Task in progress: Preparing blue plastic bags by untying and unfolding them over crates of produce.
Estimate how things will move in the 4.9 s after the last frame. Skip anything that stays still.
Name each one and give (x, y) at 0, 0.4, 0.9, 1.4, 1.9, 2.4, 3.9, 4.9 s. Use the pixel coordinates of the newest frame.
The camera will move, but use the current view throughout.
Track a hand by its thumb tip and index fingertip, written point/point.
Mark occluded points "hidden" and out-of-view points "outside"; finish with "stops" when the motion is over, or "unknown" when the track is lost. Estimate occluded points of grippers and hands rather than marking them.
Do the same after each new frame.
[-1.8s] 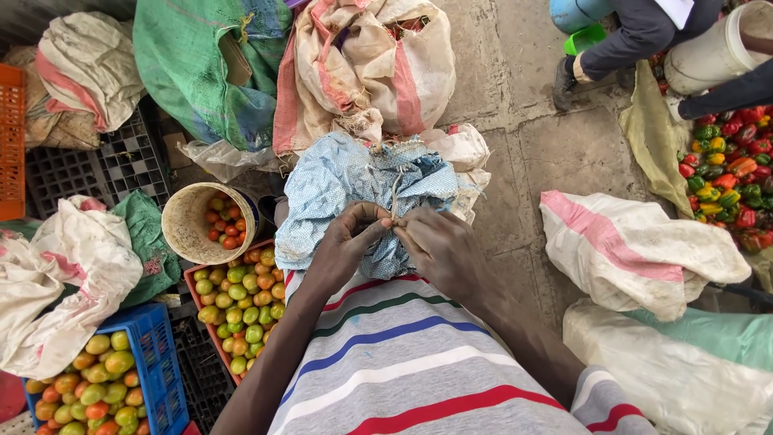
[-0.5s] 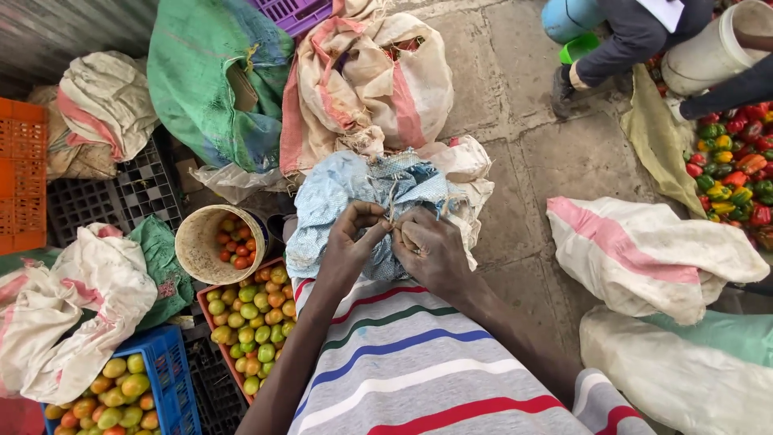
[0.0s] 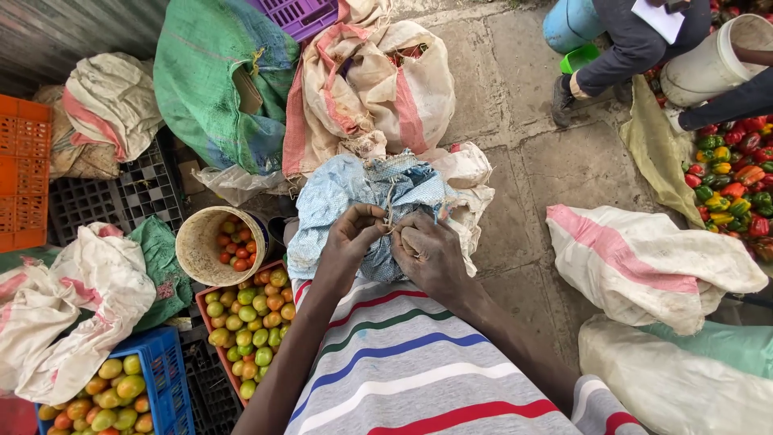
light blue woven sack: (360, 203) (363, 202) (360, 201) (359, 200) (359, 202) (359, 204) (382, 213) (375, 206)
left hand: (385, 227)/(384, 212) (377, 232)/(375, 218) (382, 229)/(377, 213) (367, 224)/(372, 215) (375, 221)/(380, 231) (407, 244)/(396, 210) (415, 266)/(409, 222) (396, 248)/(381, 211)
right hand: (393, 231)/(417, 259) (392, 232)/(420, 262) (395, 226)/(418, 257) (389, 229)/(412, 259) (391, 231)/(412, 252) (406, 226)/(439, 241) (463, 189)/(459, 183) (485, 226)/(489, 229)

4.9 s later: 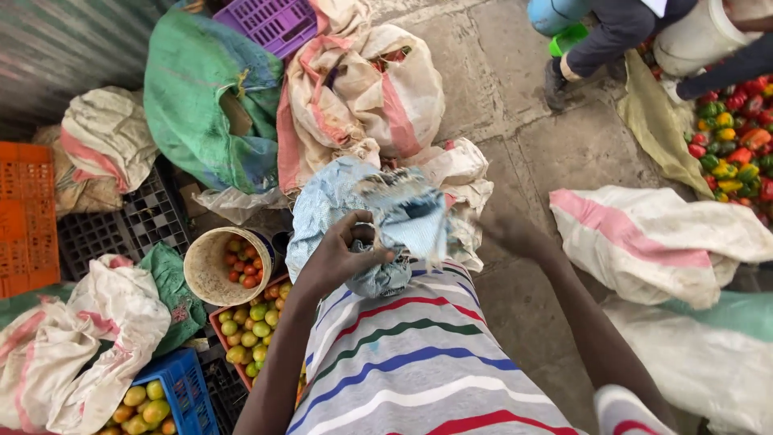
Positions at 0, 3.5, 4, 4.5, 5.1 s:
light blue woven sack: (368, 217) (294, 207) (342, 167) (367, 227) (358, 220)
beige twine string: hidden hidden hidden (371, 216) (398, 210)
left hand: (393, 258)/(375, 222) (326, 189)/(317, 173) (349, 179)/(333, 153) (382, 233)/(370, 199) (385, 221)/(378, 210)

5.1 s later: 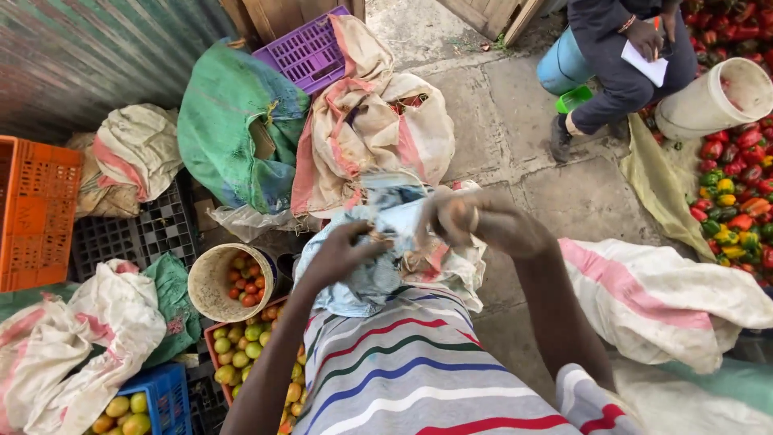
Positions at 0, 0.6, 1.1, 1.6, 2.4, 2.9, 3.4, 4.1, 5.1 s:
light blue woven sack: (366, 248) (367, 230) (404, 226) (471, 332) outside outside outside outside outside
beige twine string: (405, 239) (490, 215) (598, 268) (454, 395) outside outside outside outside outside
left hand: (391, 250)/(385, 240) (391, 225)/(384, 216) (424, 253)/(412, 227) (420, 352)/(446, 350) outside outside unknown
right hand: (454, 202)/(470, 248) (492, 179)/(480, 226) (677, 153)/(642, 203) (530, 419)/(508, 430) outside outside outside outside outside

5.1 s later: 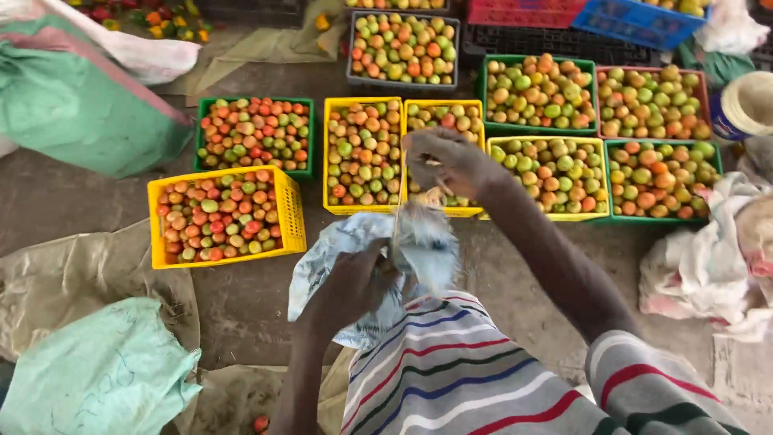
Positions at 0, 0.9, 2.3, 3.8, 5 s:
light blue woven sack: (374, 268) (513, 249) (495, 231) (439, 241) (473, 256)
beige twine string: (402, 199) (608, 218) hidden (559, 235) (510, 211)
left hand: (393, 273)/(387, 243) (510, 285)/(509, 252) (472, 227)/(482, 219) (442, 229)/(434, 211) (495, 249)/(484, 228)
right hand: (408, 149)/(421, 175) (702, 168)/(691, 185) (488, 254)/(482, 248) (632, 240)/(631, 250) (524, 184)/(508, 196)

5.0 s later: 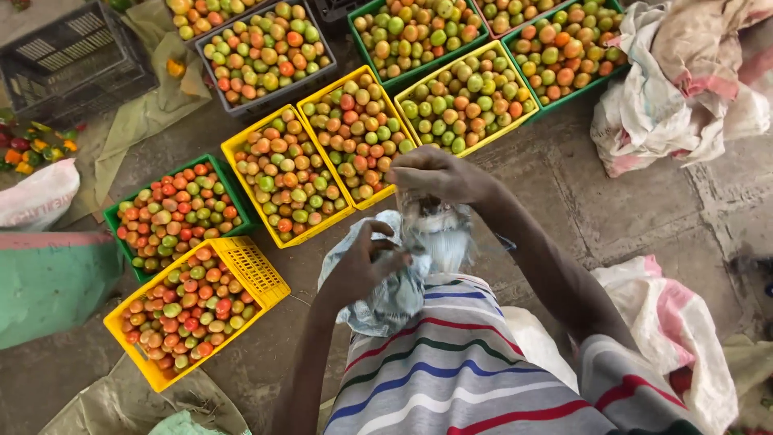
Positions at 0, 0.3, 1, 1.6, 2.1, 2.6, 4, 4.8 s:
light blue woven sack: (393, 272) (357, 253) (418, 272) (414, 256) (389, 250) (403, 233) (393, 240) (348, 259)
beige twine string: (401, 211) (421, 206) (507, 201) (531, 202) (544, 203) (606, 182) (445, 248) (539, 221)
left hand: (406, 257)/(392, 235) (362, 244)/(354, 224) (410, 304)/(418, 279) (425, 309)/(433, 270) (379, 267)/(380, 238) (412, 233)/(408, 221) (441, 262)/(427, 256) (345, 278)/(343, 251)
right hand: (398, 179)/(393, 196) (464, 204)/(491, 211) (559, 135)/(571, 165) unknown

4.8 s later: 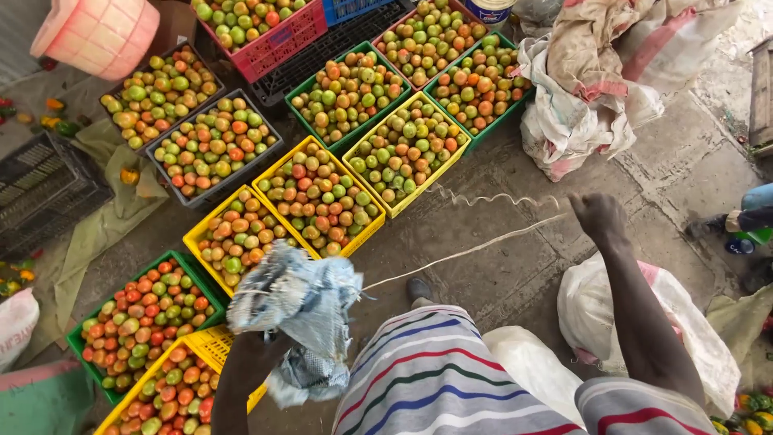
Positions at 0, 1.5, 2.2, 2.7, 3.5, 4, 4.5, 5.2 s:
light blue woven sack: (302, 317) (343, 302) (359, 285) (372, 289) (319, 292) (283, 280) (284, 305) (325, 267)
beige twine string: (483, 239) (416, 267) (446, 222) (493, 195) hidden hidden (492, 202) (441, 236)
left hand: (301, 335)/(296, 309) (346, 303)/(339, 290) (355, 284)/(353, 269) (373, 307)/(361, 285) (319, 284)/(314, 274) (307, 299)/(308, 280) (301, 288)/(272, 272) (338, 295)/(302, 254)
right hand: (566, 199)/(580, 223) (420, 311)/(415, 317) (461, 223)/(463, 237) (540, 159)/(539, 183) unknown

